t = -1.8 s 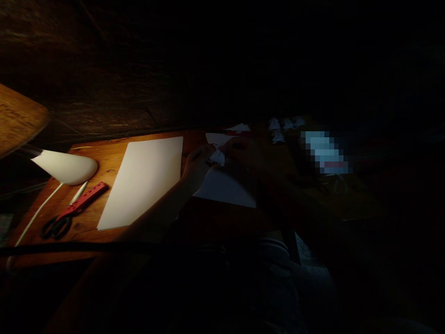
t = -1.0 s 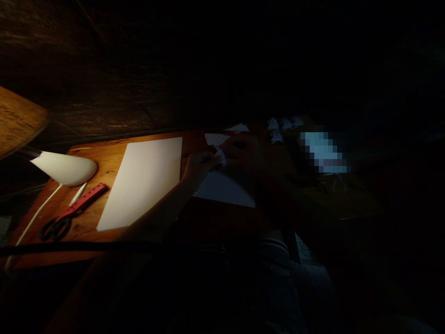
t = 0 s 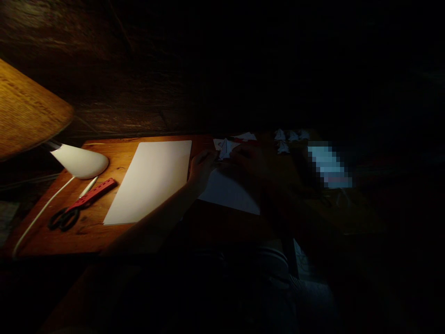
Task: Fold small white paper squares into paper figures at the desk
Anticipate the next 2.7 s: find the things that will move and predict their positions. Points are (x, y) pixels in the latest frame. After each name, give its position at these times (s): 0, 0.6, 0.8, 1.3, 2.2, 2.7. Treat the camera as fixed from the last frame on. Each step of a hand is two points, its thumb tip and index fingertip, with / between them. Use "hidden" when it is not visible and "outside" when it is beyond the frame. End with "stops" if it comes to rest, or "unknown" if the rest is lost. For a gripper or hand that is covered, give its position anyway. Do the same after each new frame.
small folded white paper figure: (225, 150) (222, 155) (221, 157) (225, 156) (224, 153) (223, 162)

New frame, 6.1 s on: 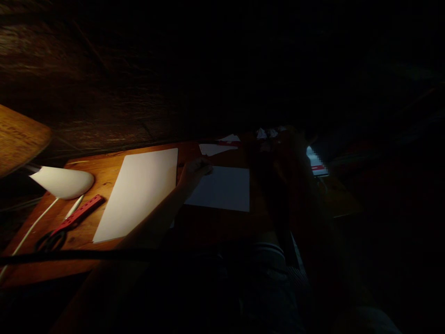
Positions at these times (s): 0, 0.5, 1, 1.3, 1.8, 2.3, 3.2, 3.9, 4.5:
white paper sheet: (221, 187) (221, 187) (221, 187) (221, 187) (221, 187) (215, 179) (210, 180) stops
left hand: (212, 167)/(209, 167) (206, 165)/(208, 163) (210, 179)/(211, 161) (210, 177)/(210, 162) (209, 174)/(208, 162) stops

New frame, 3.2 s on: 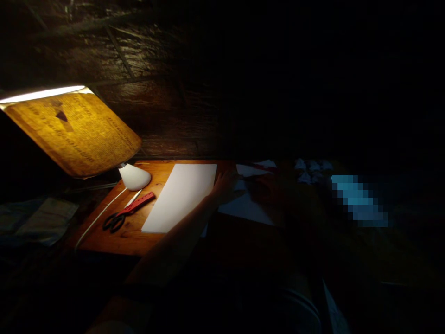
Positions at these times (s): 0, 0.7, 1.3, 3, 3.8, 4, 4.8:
left hand: (243, 191)/(244, 178) (243, 191)/(243, 178) (243, 192)/(244, 180) (246, 199)/(247, 182) (247, 198)/(250, 186) (245, 194)/(246, 177) (234, 168)/(231, 171)
right hand: (253, 199)/(252, 182) (245, 195)/(250, 182) (247, 193)/(250, 181) (254, 189)/(251, 183) unknown

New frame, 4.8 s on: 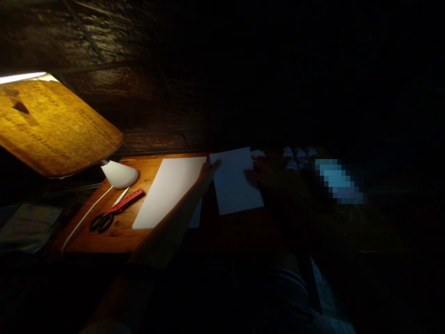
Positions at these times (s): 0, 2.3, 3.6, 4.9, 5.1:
left hand: (223, 159)/(221, 163) (223, 165)/(223, 164) (213, 150)/(226, 157) (216, 155)/(224, 159) (212, 151)/(225, 154)
right hand: (244, 171)/(246, 172) (250, 169)/(252, 171) (237, 181)/(226, 168) (241, 177)/(239, 165) (245, 169)/(245, 173)

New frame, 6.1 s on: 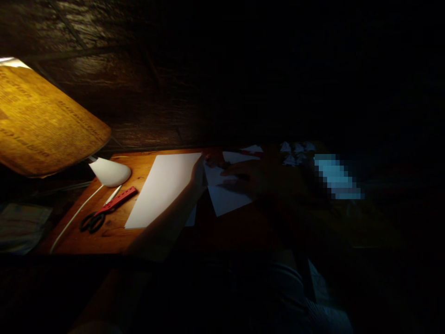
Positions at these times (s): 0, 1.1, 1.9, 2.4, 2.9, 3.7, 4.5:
white paper sheet: (229, 187) (229, 193) (230, 182) (236, 183) (237, 184) (244, 182) (246, 185)
left hand: (204, 145)/(209, 159) (218, 154)/(216, 160) (223, 156)/(225, 157) (224, 157)/(225, 158) (224, 158)/(222, 158) (227, 172)/(231, 172) (233, 183)/(237, 184)
right hand: (228, 183)/(223, 175) (219, 189)/(223, 185) (230, 178)/(236, 174) (234, 180)/(238, 169) (232, 181)/(235, 167) (241, 178)/(242, 160) unknown

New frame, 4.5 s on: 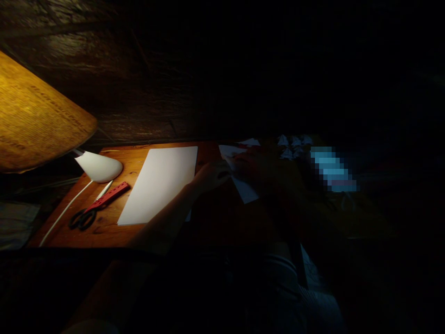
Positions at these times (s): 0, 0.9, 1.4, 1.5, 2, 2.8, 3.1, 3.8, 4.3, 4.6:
left hand: (229, 177)/(234, 178) (228, 177)/(230, 163) (228, 175)/(229, 165) (228, 175)/(228, 165) (228, 176)/(227, 166) (225, 175)/(224, 165) (224, 176)/(226, 167) (224, 176)/(225, 166) (224, 176)/(226, 166) (229, 175)/(228, 164)

